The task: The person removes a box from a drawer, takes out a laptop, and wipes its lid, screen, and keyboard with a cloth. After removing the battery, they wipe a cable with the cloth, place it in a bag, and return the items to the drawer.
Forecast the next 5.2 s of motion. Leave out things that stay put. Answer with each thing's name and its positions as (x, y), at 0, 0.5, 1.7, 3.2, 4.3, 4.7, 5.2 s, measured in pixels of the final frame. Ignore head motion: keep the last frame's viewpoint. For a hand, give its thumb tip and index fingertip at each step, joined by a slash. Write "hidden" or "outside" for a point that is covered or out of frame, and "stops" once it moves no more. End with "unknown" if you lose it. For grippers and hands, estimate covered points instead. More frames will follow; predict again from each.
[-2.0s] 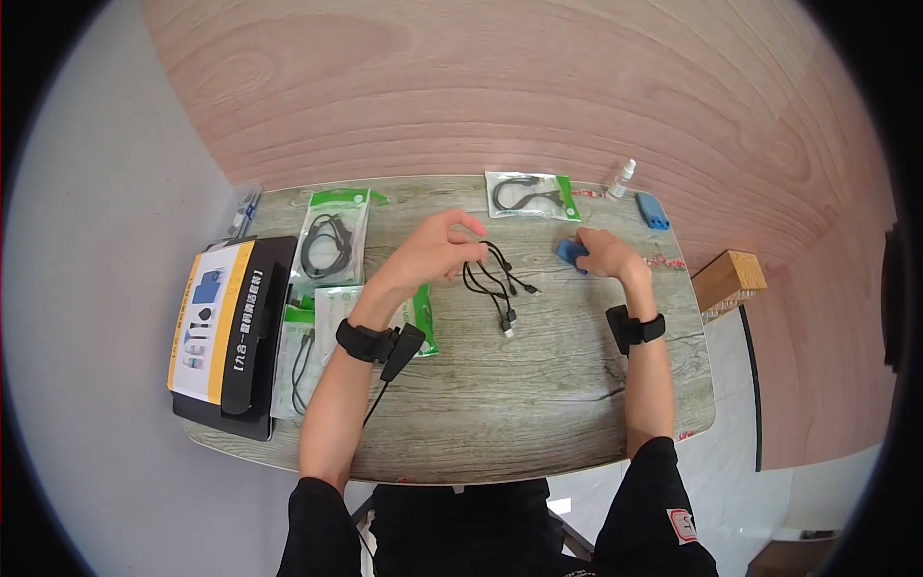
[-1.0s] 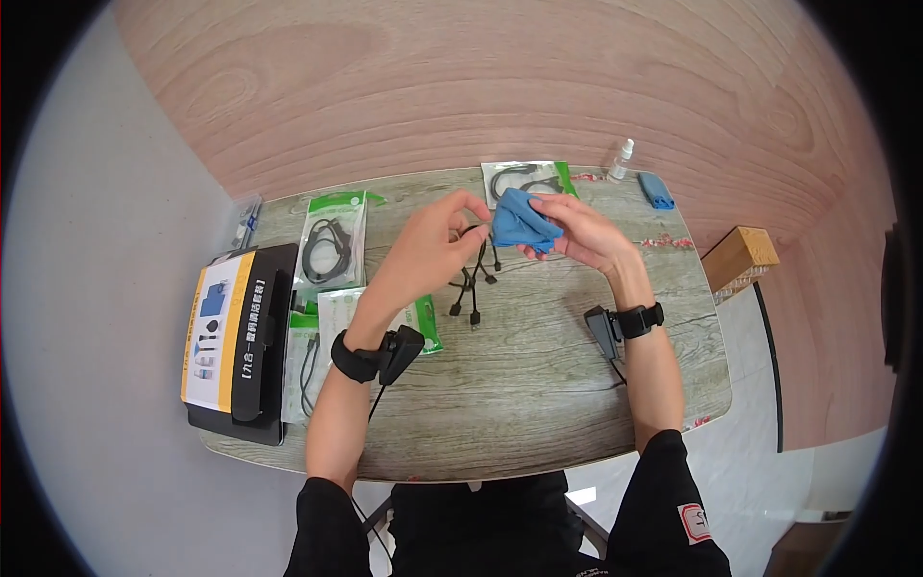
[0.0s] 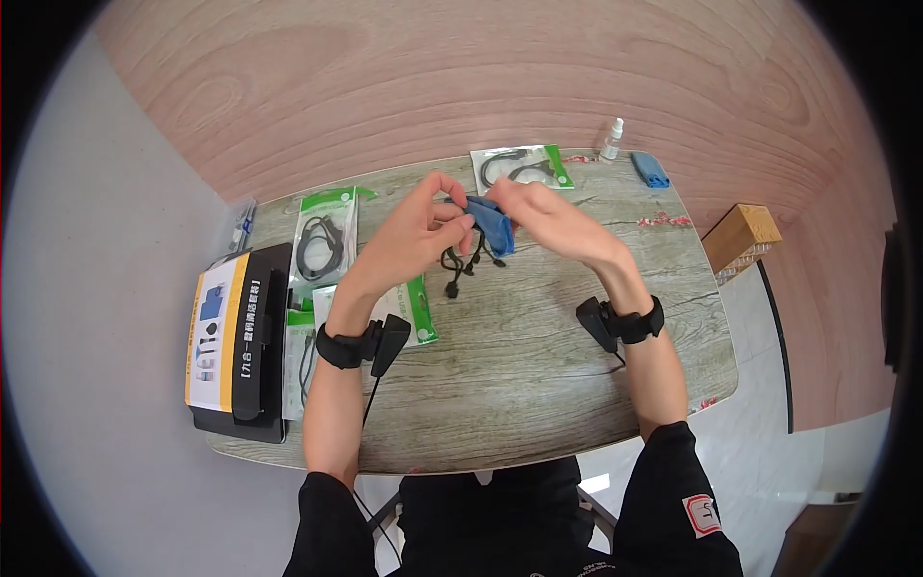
blue cleaning cloth: (492, 226) (503, 247) (537, 229) (469, 231) (471, 220) (490, 242) (560, 224)
black USB cable bundle: (464, 257) (472, 276) (472, 225) (497, 260) (426, 197) (449, 214) (449, 220)
left hand: (471, 220)/(463, 208) (472, 221)/(467, 205) (451, 192)/(456, 202) (457, 186)/(462, 207) (396, 155)/(382, 198) (409, 166)/(398, 194) (420, 175)/(397, 206)
right hand: (483, 206)/(476, 220) (511, 250)/(489, 246) (531, 214)/(525, 233) (455, 225)/(448, 236) (482, 220)/(479, 252) (495, 234)/(506, 269) (566, 230)/(575, 220)

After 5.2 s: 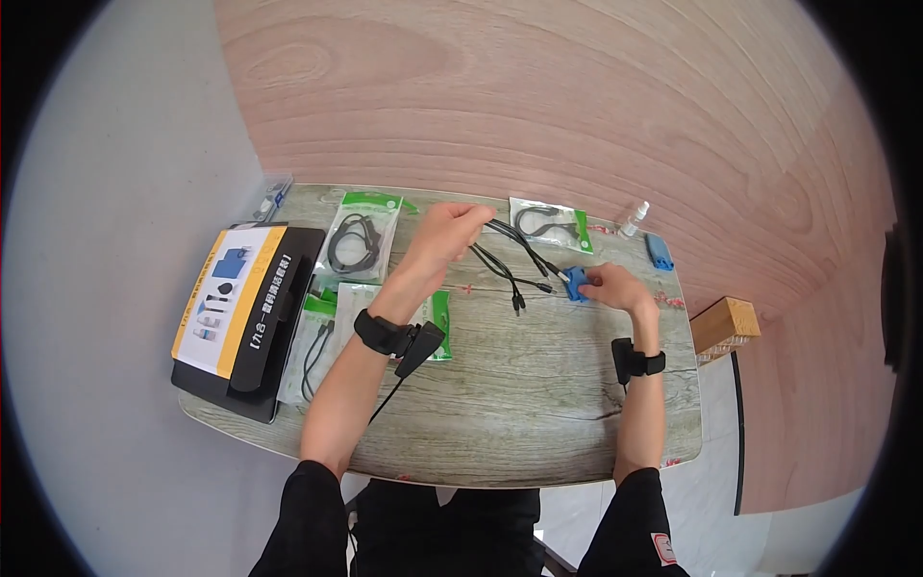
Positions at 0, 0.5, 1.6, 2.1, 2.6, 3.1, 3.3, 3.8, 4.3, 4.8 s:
black USB cable bundle: (508, 255) (507, 264) (506, 256) (494, 295) (507, 326) (526, 341) (523, 340) (523, 350) (519, 361) (509, 367)
clear bag with green top: (395, 320) (395, 320) (395, 320) (395, 320) (395, 320) (400, 317) (423, 324) (488, 337) (477, 340) (481, 351)
left hand: (493, 210)/(467, 230) (505, 214)/(481, 242) (500, 232)/(490, 243) (486, 303)/(483, 287) (463, 367)/(463, 283) (448, 372)/(449, 288) (471, 377)/(479, 294) (528, 390)/(539, 305) (524, 386)/(528, 300) (525, 396)/(531, 308)
right hand: (582, 289)/(589, 282) (523, 259)/(498, 286) (538, 251)/(534, 255) (507, 283)/(502, 299) (540, 312)/(539, 327) (557, 332)/(553, 327) (556, 330)/(550, 323) (539, 334)/(537, 346) (545, 349)/(530, 359) (529, 359)/(521, 366)

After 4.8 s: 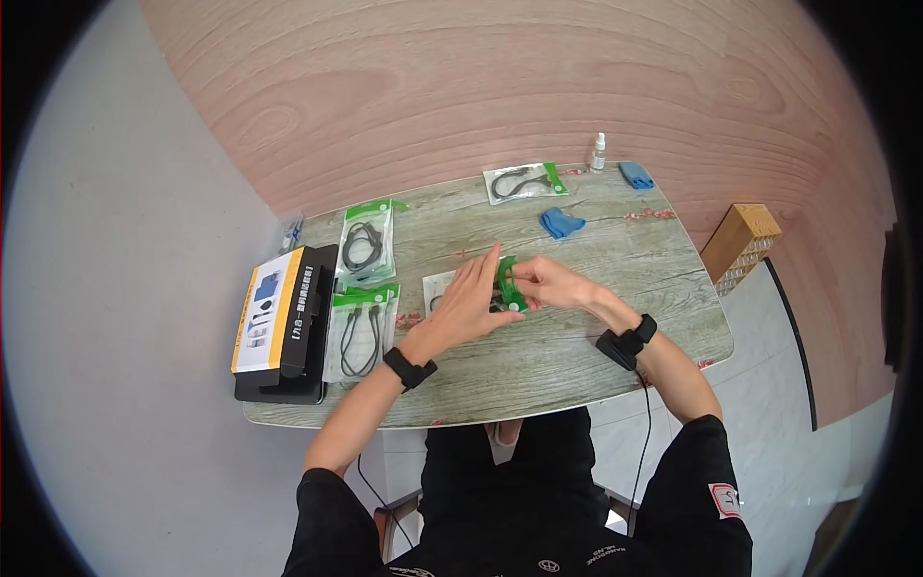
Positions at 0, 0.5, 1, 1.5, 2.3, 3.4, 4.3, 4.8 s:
black USB cable bundle: (499, 299) (498, 294) (499, 300) (479, 316) (480, 291) (464, 236) (512, 173) (522, 181)
clear bag with green top: (473, 293) (472, 291) (475, 295) (479, 309) (486, 282) (468, 231) (517, 173) (525, 179)
left hand: (520, 320)/(497, 242) (519, 316)/(494, 243) (521, 322)/(497, 249) (474, 354)/(450, 286) (482, 323)/(442, 275) (431, 237)/(437, 242) (491, 212)/(477, 188) (505, 220)/(495, 200)
right hand: (513, 287)/(510, 296) (529, 281)/(531, 284) (523, 280)/(527, 283) (528, 295)/(546, 308) (519, 261)/(527, 266) (504, 215)/(503, 227) (550, 163)/(545, 170) (548, 176)/(561, 165)

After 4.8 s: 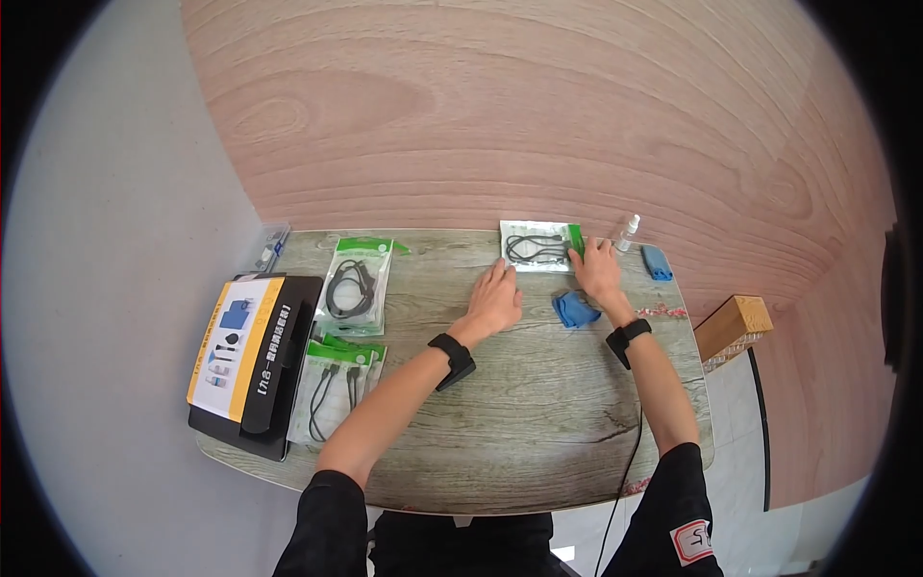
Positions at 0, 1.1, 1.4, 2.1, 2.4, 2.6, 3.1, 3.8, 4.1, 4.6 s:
clear bag with green top: (336, 392) (336, 392) (337, 385) (358, 375) (418, 355) (448, 358) (483, 362) (441, 365) (432, 364) (398, 359)
thin black USB cable bundle: (332, 400) (343, 391) (346, 389) (362, 384) (419, 371) (449, 372) (479, 378) (493, 378) (506, 370) (517, 363)
left hand: (517, 295)/(510, 268) (368, 389)/(343, 384) (361, 423)/(328, 395) (369, 425)/(321, 375) (370, 381)/(335, 349) (400, 359)/(397, 380) (440, 344)/(438, 367) (393, 349)/(391, 370) (377, 358)/(372, 362) (345, 361)/(330, 346)
right hand: (572, 252)/(587, 241) (471, 325)/(478, 304) (348, 369)/(348, 349) (371, 364)/(384, 352) (471, 347)/(478, 353) (513, 357)/(506, 362) (531, 380)/(512, 375) (525, 375)/(525, 385) (532, 368)/(534, 364) (549, 356)/(547, 364)

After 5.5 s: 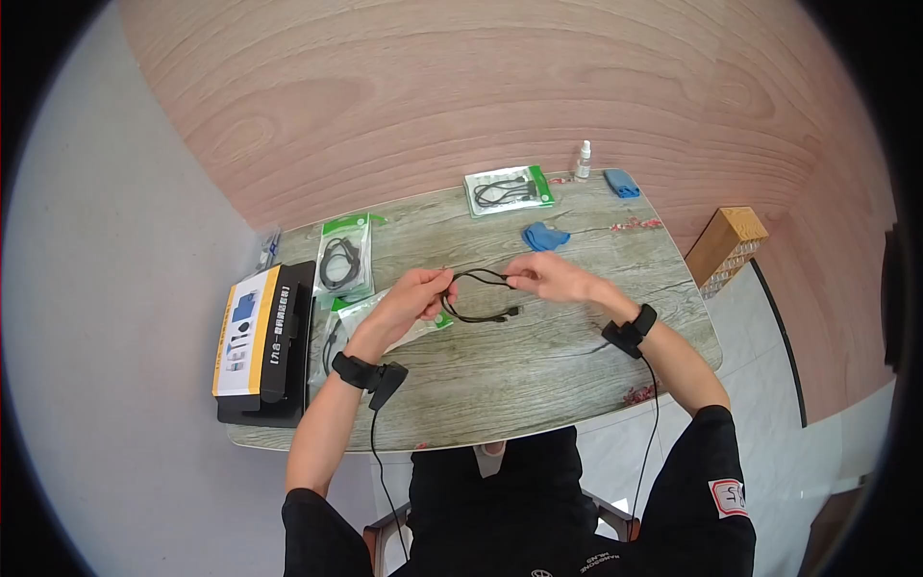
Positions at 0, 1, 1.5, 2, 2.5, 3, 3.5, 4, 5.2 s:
blue cleaning cloth: (544, 237) (512, 197) (467, 215) (459, 223) (482, 213) (491, 209) (468, 237) (470, 245) (487, 203)
thin black USB cable bundle: (476, 294) (461, 259) (438, 256) (443, 259) (454, 251) (457, 259) (450, 267) (446, 248) (443, 222)
left hand: (452, 271)/(452, 297) (463, 231)/(460, 255) (448, 219)/(446, 242) (450, 215)/(446, 240) (458, 220)/(449, 247) (462, 226)/(451, 252) (457, 227)/(462, 242) (441, 209)/(447, 220) (427, 196)/(432, 216)
right hand: (511, 280)/(510, 279) (528, 193)/(511, 190) (484, 190)/(477, 197) (463, 219)/(461, 218) (488, 201)/(487, 204) (498, 182)/(501, 189) (460, 211)/(466, 220) (460, 220)/(473, 242) (495, 180)/(494, 194)

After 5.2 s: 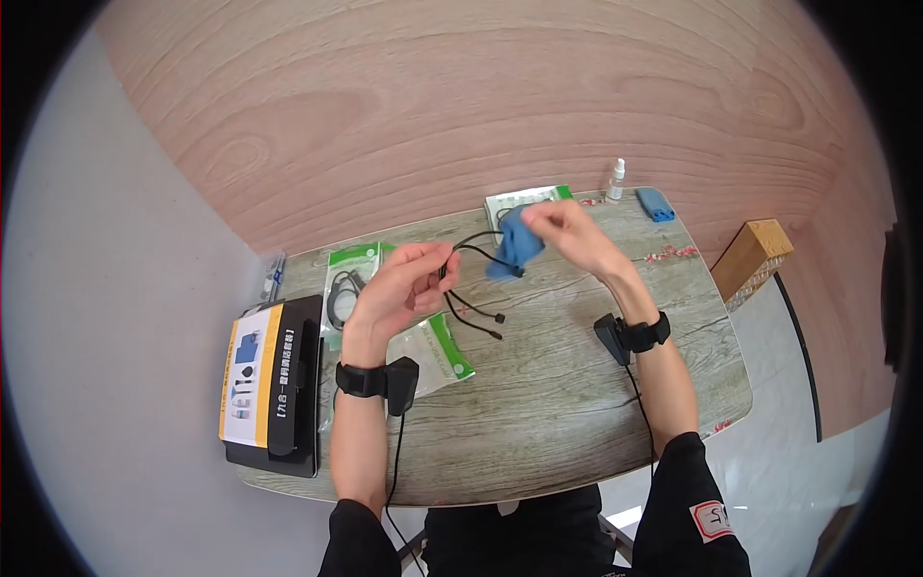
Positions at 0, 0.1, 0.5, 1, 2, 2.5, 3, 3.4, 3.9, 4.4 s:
blue cleaning cloth: (515, 242) (531, 203) (483, 270) (473, 281) (467, 278) (469, 290) (481, 302) (507, 294) (518, 253) (500, 294)
thin black USB cable bundle: (466, 277) (456, 273) (466, 264) (451, 249) (445, 288) (469, 276) (418, 249) (435, 253) (480, 295) (462, 290)
left hand: (445, 244)/(452, 269) (441, 239)/(450, 263) (463, 244)/(474, 260) (461, 234)/(465, 247) (442, 228)/(462, 226) (452, 232)/(473, 237) (388, 220)/(392, 241) (401, 215)/(388, 259) (460, 247)/(440, 276) (443, 234)/(425, 278)
right hand: (525, 218)/(523, 232) (538, 193)/(531, 202) (479, 234)/(468, 264) (469, 248)/(455, 275) (485, 237)/(451, 244) (454, 265)/(445, 275) (466, 293)/(481, 302) (492, 278)/(492, 302) (514, 228)/(513, 259) (485, 276)/(490, 302)

